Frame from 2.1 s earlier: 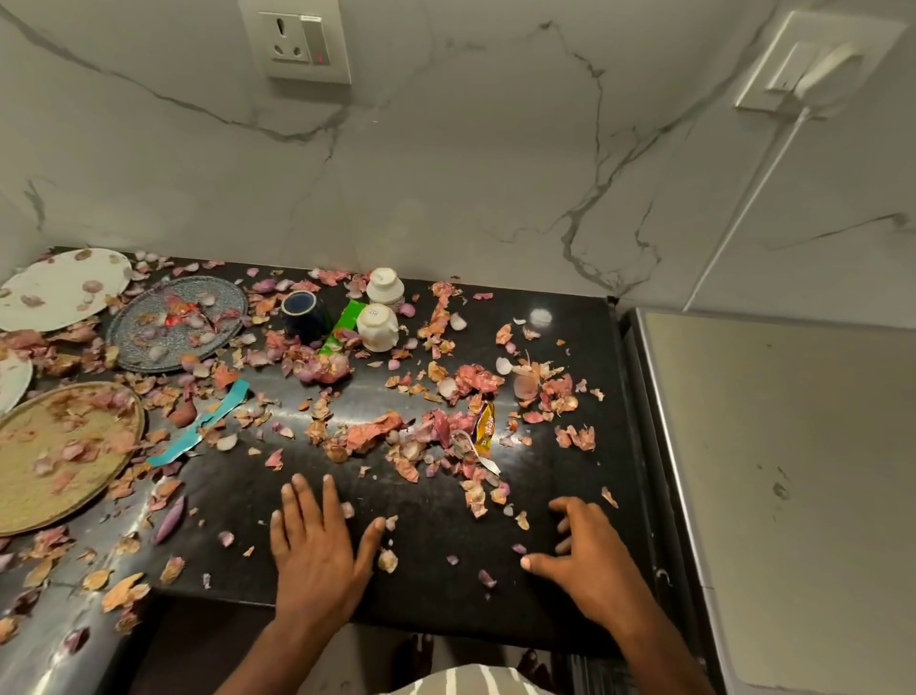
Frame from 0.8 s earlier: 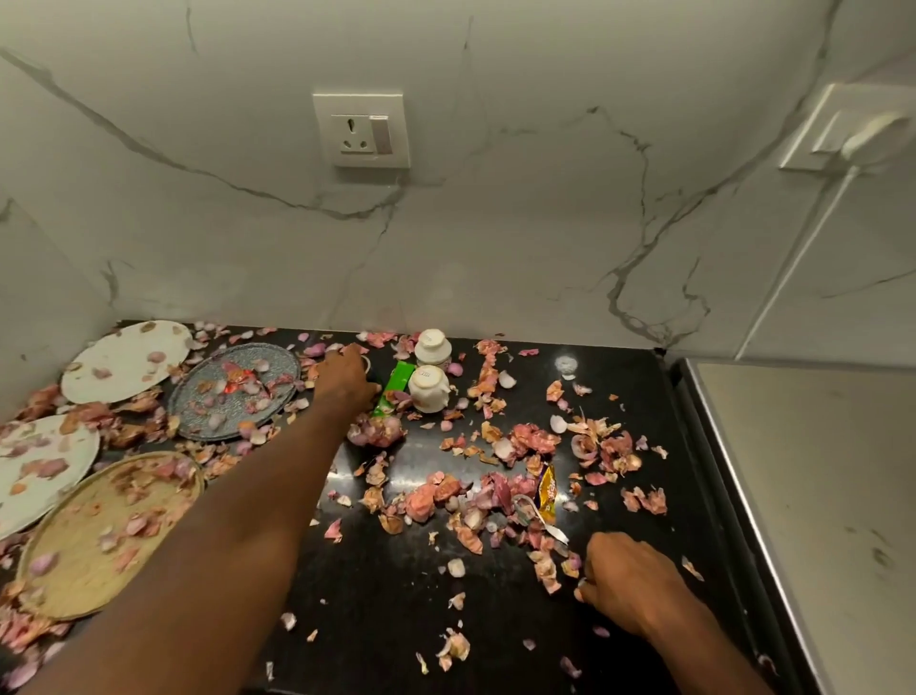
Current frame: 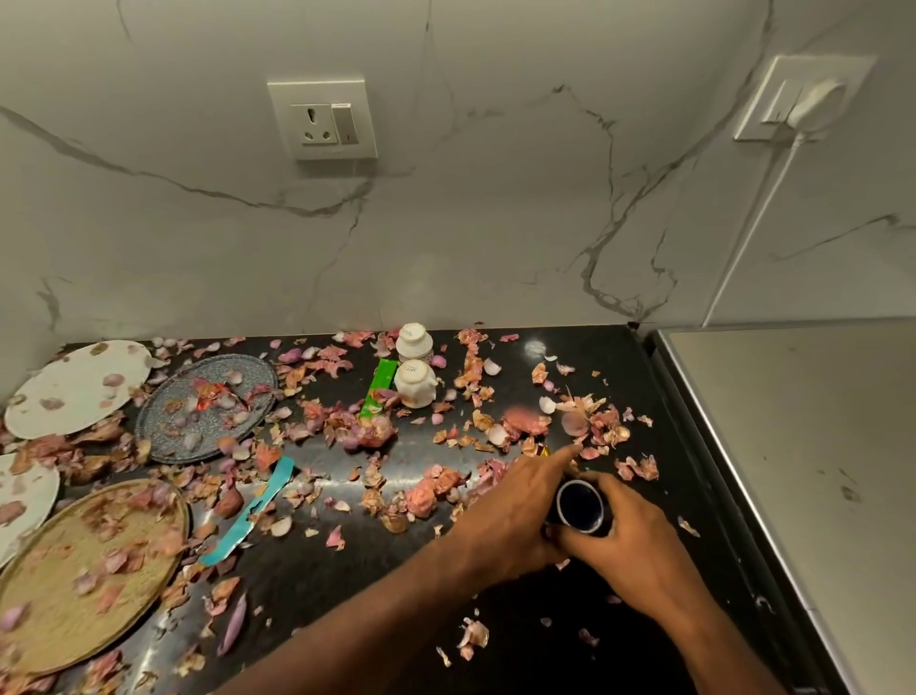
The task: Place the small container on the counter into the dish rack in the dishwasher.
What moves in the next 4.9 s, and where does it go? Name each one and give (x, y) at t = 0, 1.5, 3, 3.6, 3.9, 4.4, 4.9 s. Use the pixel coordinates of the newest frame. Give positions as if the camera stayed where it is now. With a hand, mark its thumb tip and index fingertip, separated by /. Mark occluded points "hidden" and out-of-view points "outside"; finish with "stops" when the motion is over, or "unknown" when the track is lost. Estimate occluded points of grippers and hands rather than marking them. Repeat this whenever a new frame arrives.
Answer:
dark blue cup: (581, 506) (597, 513) (669, 540) outside outside outside outside
white teacup: (415, 383) (518, 507) (494, 500) stops
white teacup with patterned rim: (414, 341) (414, 341) (597, 543) outside outside outside outside
left hand: (571, 551)/(574, 440) (520, 538)/(515, 459) (597, 571)/(609, 501) outside/(877, 678) outside outside outside
right hand: (551, 532)/(568, 478) (577, 532)/(609, 497) (645, 552)/(692, 532) outside outside outside outside

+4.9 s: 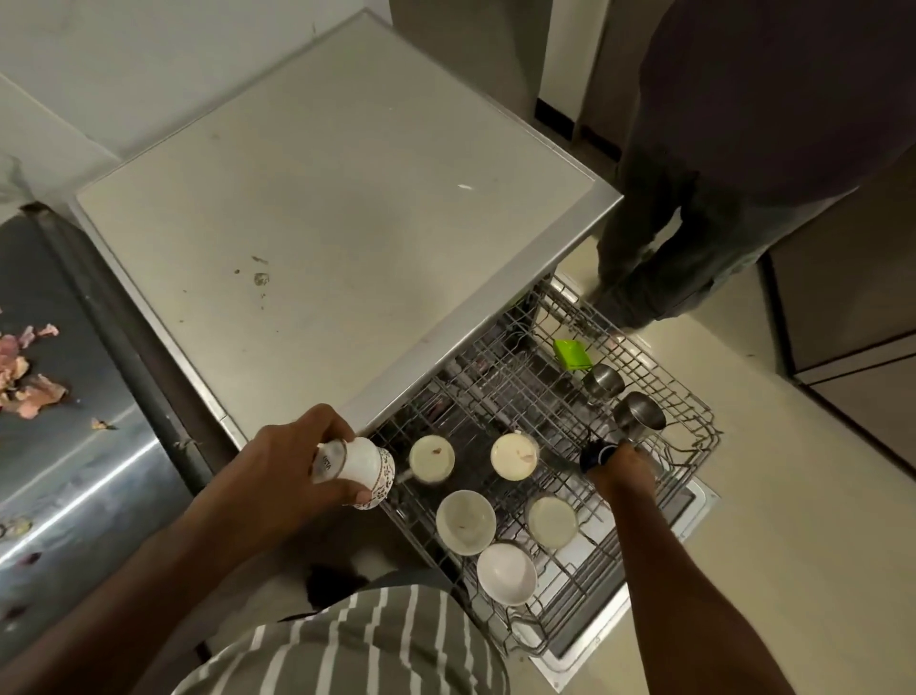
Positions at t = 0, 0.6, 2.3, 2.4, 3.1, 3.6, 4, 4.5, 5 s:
dark blue cup: (598, 456) (614, 452) (622, 450) stops
white teacup: outside outside outside outside outside outside outside outside (251, 466)
white teacup with patterned rim: (355, 470) (374, 474) (566, 404) stops
left hand: (361, 497)/(347, 442) (384, 503)/(371, 444) (319, 473)/(327, 446) (319, 471)/(325, 444) (259, 482)/(269, 454) (23, 529)/(33, 503) outside outside (198, 478)/(234, 454)
right hand: (589, 467)/(617, 461) (603, 476)/(626, 459) (555, 420)/(568, 412) (556, 423)/(575, 410) (470, 423)/(478, 392) (102, 478)/(67, 436) outside outside (207, 504)/(211, 466)

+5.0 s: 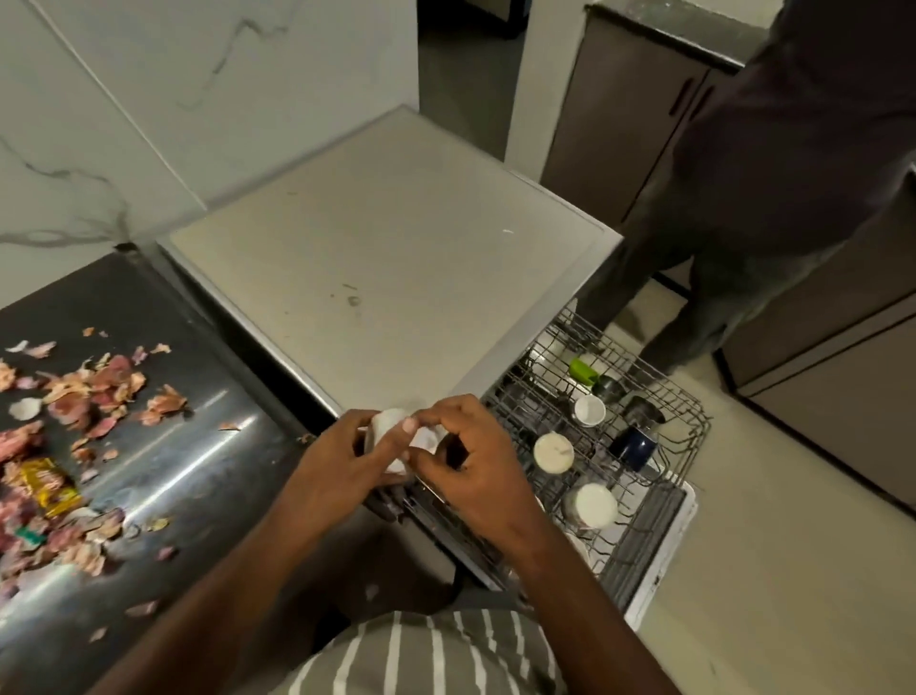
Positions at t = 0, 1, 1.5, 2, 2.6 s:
white teacup: (401, 437) (553, 382) (553, 392) stops
upper dishwasher rack: (590, 451) (590, 451) (590, 451) (590, 451) (564, 452)
left hand: (416, 418)/(399, 421) (426, 426)/(415, 422) (396, 429)/(388, 423) (459, 421)/(445, 402) (476, 431)/(457, 383)
right hand: (410, 447)/(411, 416) (548, 395)/(560, 379) (553, 391)/(555, 389) (562, 421)/(564, 407) (638, 547)/(653, 551)

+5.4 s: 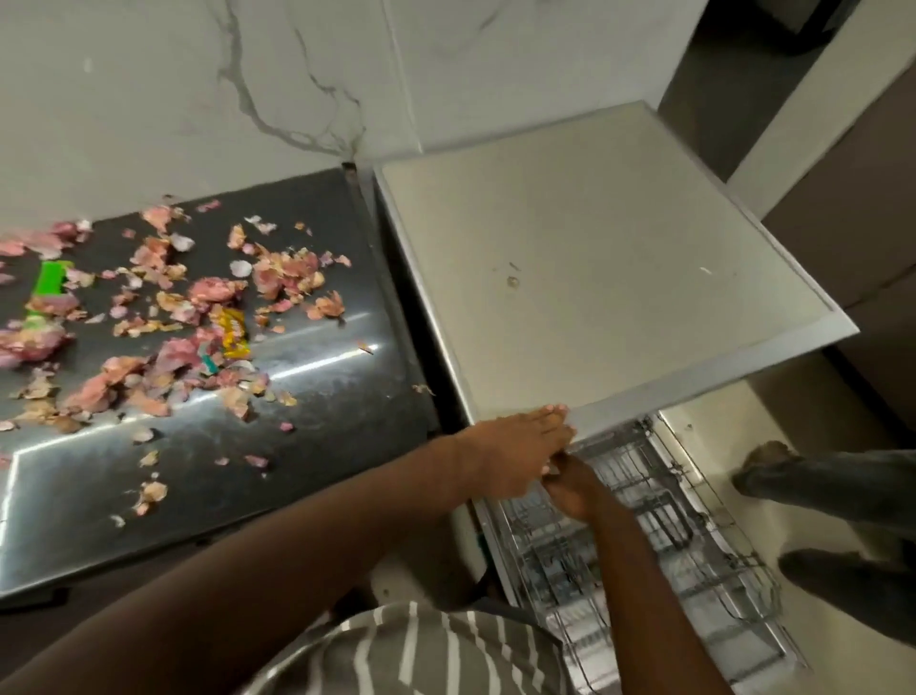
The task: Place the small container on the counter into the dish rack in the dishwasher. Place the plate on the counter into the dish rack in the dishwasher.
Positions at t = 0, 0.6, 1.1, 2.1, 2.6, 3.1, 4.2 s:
left hand: (524, 460)/(568, 416) (198, 429)/(211, 384) (25, 460)/(38, 429) outside outside outside outside
right hand: (549, 476)/(544, 454) (216, 418)/(235, 402) (159, 446)/(174, 406) (113, 432)/(145, 410) outside outside outside

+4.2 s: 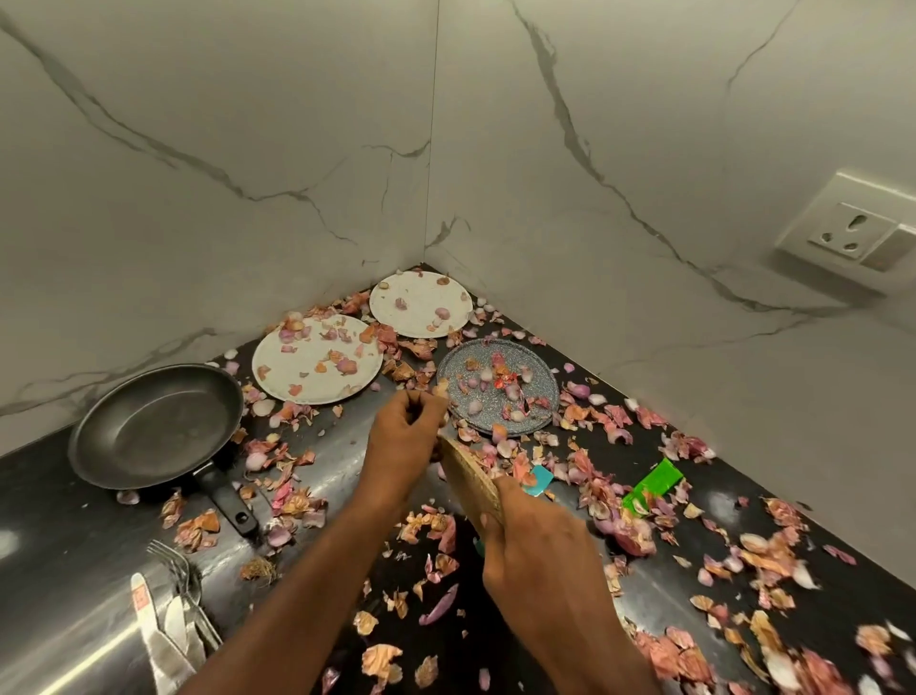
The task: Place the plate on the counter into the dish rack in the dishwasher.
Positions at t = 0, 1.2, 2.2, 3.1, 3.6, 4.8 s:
tan speckled plate: (469, 480) (499, 482) (530, 538) (614, 671) outside hidden
gray speckled plate: (497, 385) (501, 361) (384, 389) (572, 524) outside outside
left hand: (444, 397)/(442, 415) (504, 364)/(513, 352) (352, 373)/(359, 362) (536, 567)/(544, 548) outside outside
right hand: (482, 509)/(480, 488) (517, 504)/(523, 507) (560, 569)/(558, 523) outside outside unknown

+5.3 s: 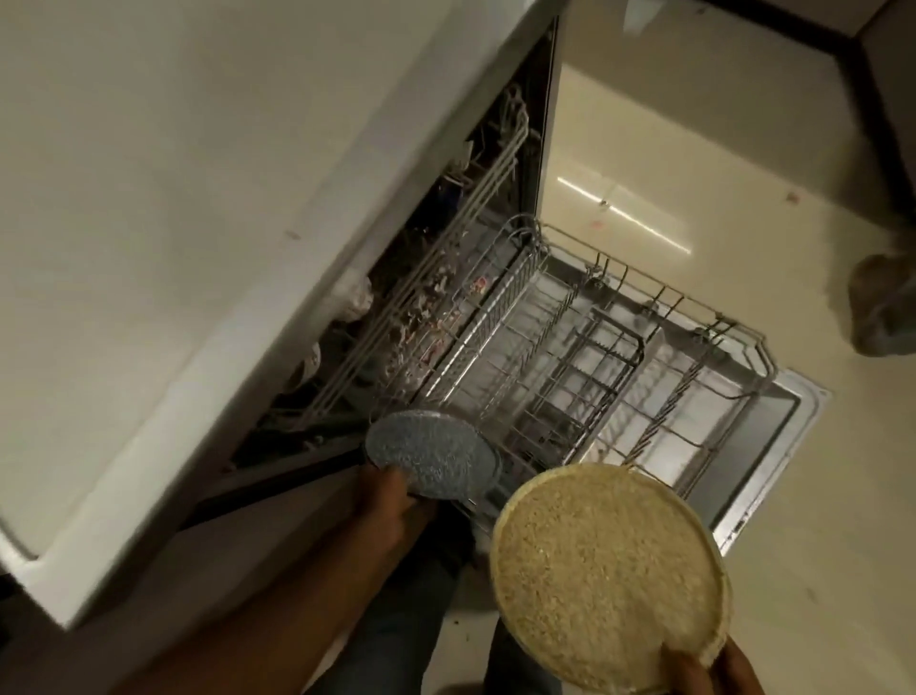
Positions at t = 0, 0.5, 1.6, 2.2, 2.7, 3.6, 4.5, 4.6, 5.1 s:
tan speckled plate: hidden hidden (456, 398) (440, 426) hidden hidden hidden hidden hidden

